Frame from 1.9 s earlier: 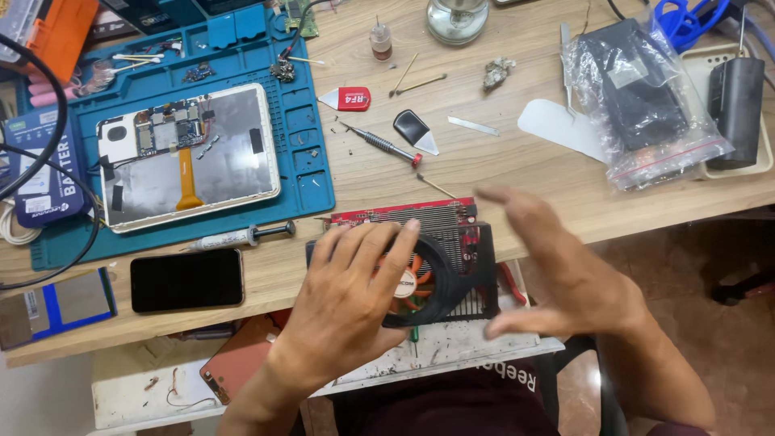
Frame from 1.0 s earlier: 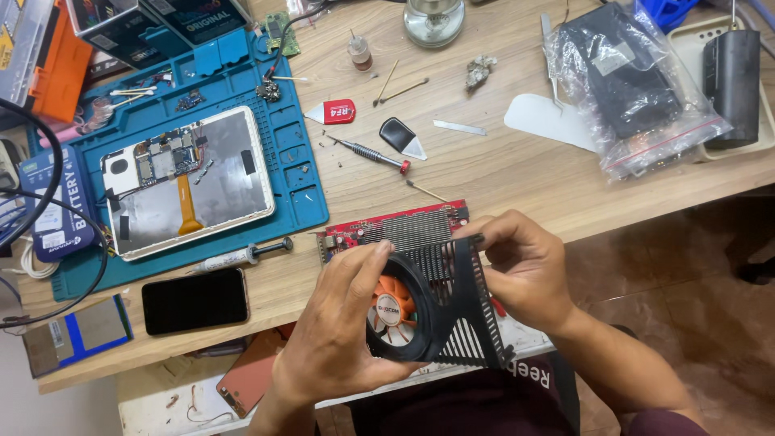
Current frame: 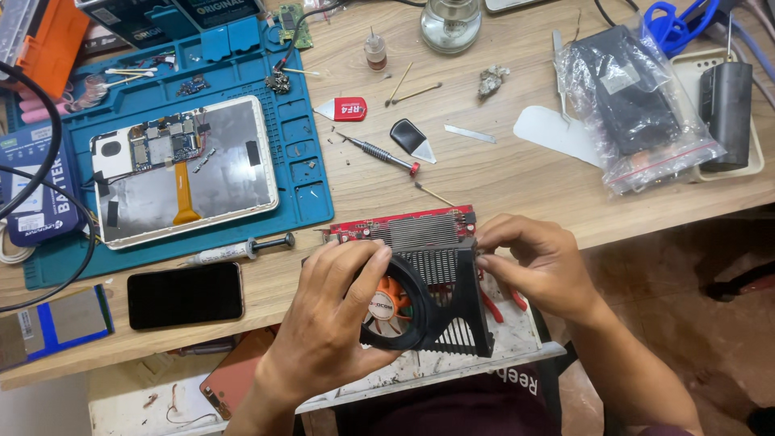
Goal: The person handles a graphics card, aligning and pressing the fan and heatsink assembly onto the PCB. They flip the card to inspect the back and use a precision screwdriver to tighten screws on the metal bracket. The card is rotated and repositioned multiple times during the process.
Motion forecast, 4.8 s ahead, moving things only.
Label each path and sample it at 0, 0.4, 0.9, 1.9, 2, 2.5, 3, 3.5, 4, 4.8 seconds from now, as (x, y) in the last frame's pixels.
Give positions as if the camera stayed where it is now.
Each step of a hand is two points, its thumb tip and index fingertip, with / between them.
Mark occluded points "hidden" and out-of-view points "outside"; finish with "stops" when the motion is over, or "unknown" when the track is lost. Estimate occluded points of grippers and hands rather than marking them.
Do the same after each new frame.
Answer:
black cooler shroud with orange fan: (402, 300) (399, 300) (397, 303) (399, 299) (401, 298) (424, 289) (413, 264) (406, 246) (417, 257) (421, 232)
left hand: (415, 330)/(389, 257) (413, 329)/(388, 270) (405, 315)/(404, 296) (415, 313)/(415, 294) (418, 311)/(418, 291) (448, 329)/(440, 257) (429, 332)/(401, 212) (402, 329)/(395, 190) (413, 333)/(409, 193) (423, 290)/(419, 168)
right hand: (480, 261)/(482, 248) (477, 252)/(470, 236) (487, 279)/(470, 260) (469, 249)/(473, 213) (469, 245)/(471, 216) (485, 255)/(488, 224) (460, 237)/(459, 212) (478, 226)/(469, 209) (475, 236)/(471, 236) (472, 202)/(473, 211)

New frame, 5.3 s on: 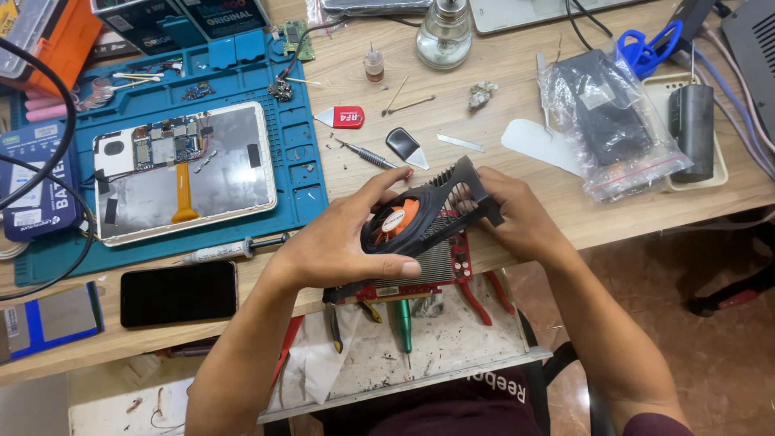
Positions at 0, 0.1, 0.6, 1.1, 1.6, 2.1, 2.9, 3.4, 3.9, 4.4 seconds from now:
left hand: (415, 269)/(410, 171) (415, 267)/(410, 170) (418, 268)/(409, 169) (420, 271)/(410, 171) (420, 272)/(410, 172) (419, 275)/(409, 172) (421, 277)/(408, 173) (413, 277)/(400, 172) (409, 266)/(395, 166) (413, 253)/(398, 156)
right hand: (456, 207)/(458, 206) (456, 203)/(452, 203) (454, 207)/(455, 215) (456, 207)/(462, 211) (463, 210)/(465, 201) (463, 209)/(463, 198) (468, 204)/(461, 200) (456, 217)/(457, 222) (453, 215)/(450, 197) (474, 207)/(467, 207)

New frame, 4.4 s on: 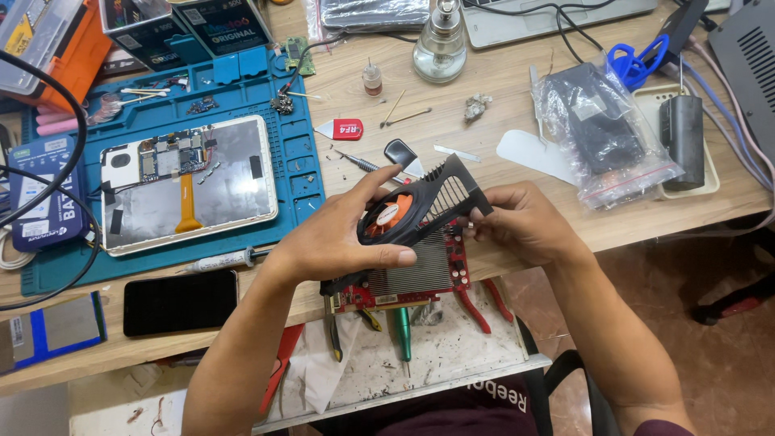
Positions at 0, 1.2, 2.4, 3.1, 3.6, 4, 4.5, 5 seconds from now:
black cooler shroud with orange fan: (404, 218) (398, 222) (398, 230) (398, 232) (396, 232) (397, 230) (391, 216) (389, 211)
left hand: (410, 260)/(396, 167) (404, 265)/(391, 169) (406, 280)/(392, 179) (408, 278)/(392, 181) (406, 278)/(389, 182) (399, 275)/(387, 179) (392, 250)/(383, 174) (390, 245)/(382, 172)
right hand: (471, 215)/(464, 215) (465, 222)/(460, 216) (452, 222)/(459, 162) (458, 225)/(457, 166) (458, 219)/(461, 167) (444, 222)/(450, 170) (452, 217)/(446, 202) (443, 213)/(436, 201)

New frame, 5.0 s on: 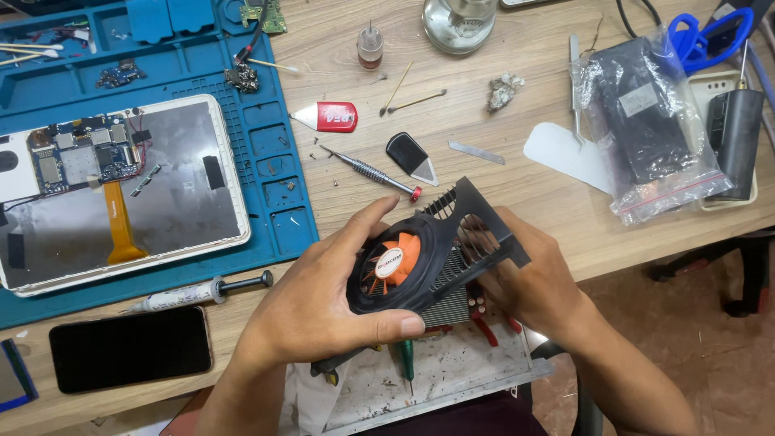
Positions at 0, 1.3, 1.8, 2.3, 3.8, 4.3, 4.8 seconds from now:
black cooler shroud with orange fan: (409, 263) (406, 262) (411, 271) (438, 313) (427, 322) (423, 316) (421, 309)
left hand: (420, 324)/(393, 196) (418, 328)/(396, 199) (417, 329)/(401, 205) (441, 372)/(448, 238) (417, 369)/(436, 262) (417, 363)/(434, 251) (420, 360)/(428, 244)
right hand: (469, 247)/(460, 232) (485, 240)/(471, 249) (504, 241)/(487, 230) (578, 301)/(568, 285) (589, 314)/(515, 213) (567, 262)/(459, 200) (572, 269)/(471, 203)

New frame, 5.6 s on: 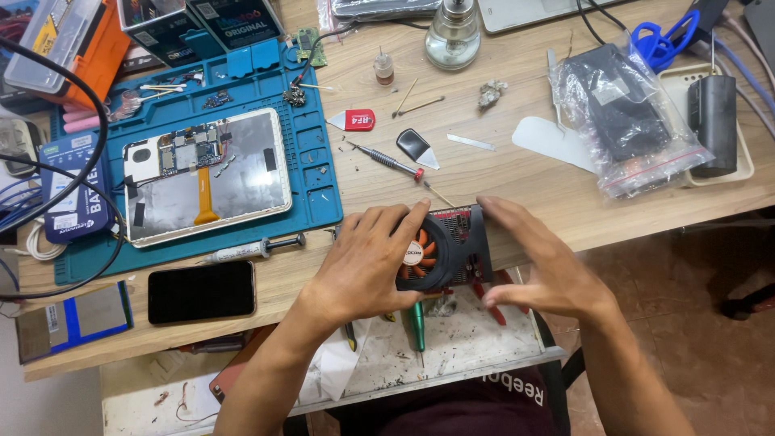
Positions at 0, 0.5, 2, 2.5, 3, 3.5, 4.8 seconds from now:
black cooler shroud with orange fan: (412, 251) (413, 257) (393, 266) (396, 262) (413, 258) (439, 242) (413, 254)
red graphics card board with heatsink: (412, 252) (413, 257) (393, 271) (395, 267) (413, 260) (439, 242) (413, 259)
left hand: (417, 300)/(423, 203) (412, 304)/(425, 207) (333, 329)/(320, 305) (334, 318)/(323, 304) (410, 324)/(376, 270) (452, 305)/(461, 205) (399, 338)/(363, 235)
right hand: (476, 307)/(479, 198) (474, 298)/(478, 200) (428, 305)/(397, 240) (426, 304)/(397, 239) (522, 276)/(524, 260) (506, 288)/(510, 256) (468, 290)/(463, 265)

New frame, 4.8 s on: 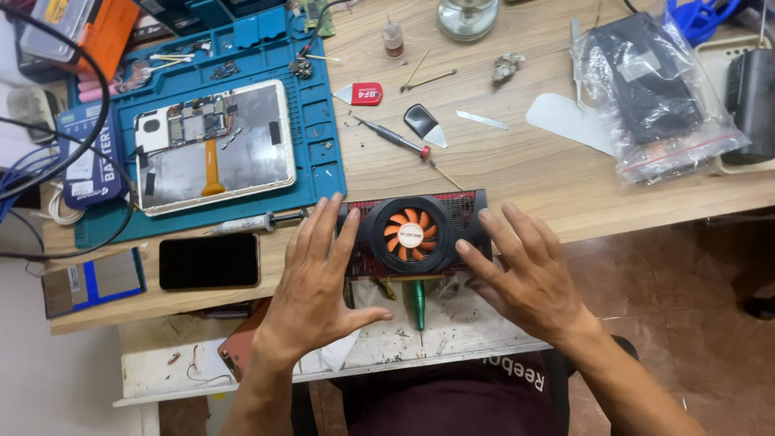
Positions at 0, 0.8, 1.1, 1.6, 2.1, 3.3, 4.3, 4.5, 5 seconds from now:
black cooler shroud with orange fan: (411, 234) (404, 241) (407, 232) (409, 219) (408, 214) (407, 238) hidden hidden hidden
red graphics card board with heatsink: (411, 239) (404, 258) (406, 254) (409, 250) (411, 242) (407, 261) (419, 262) (434, 258) (445, 228)
left hand: (393, 317)/(358, 212) (355, 281)/(342, 246) (363, 255)/(349, 225) (357, 258)/(344, 213) (361, 258)/(353, 220) (355, 284)/(364, 255) (396, 327)/(412, 303) (420, 330)/(429, 310) (468, 327)/(471, 289)
right hand: (467, 273)/(461, 247) (468, 264)/(446, 241) (458, 259)/(455, 218) (466, 224)/(470, 179) (479, 233)/(504, 160) (457, 224)/(467, 168) (418, 214)/(426, 174) (434, 231)/(448, 180) (471, 295)/(480, 238)

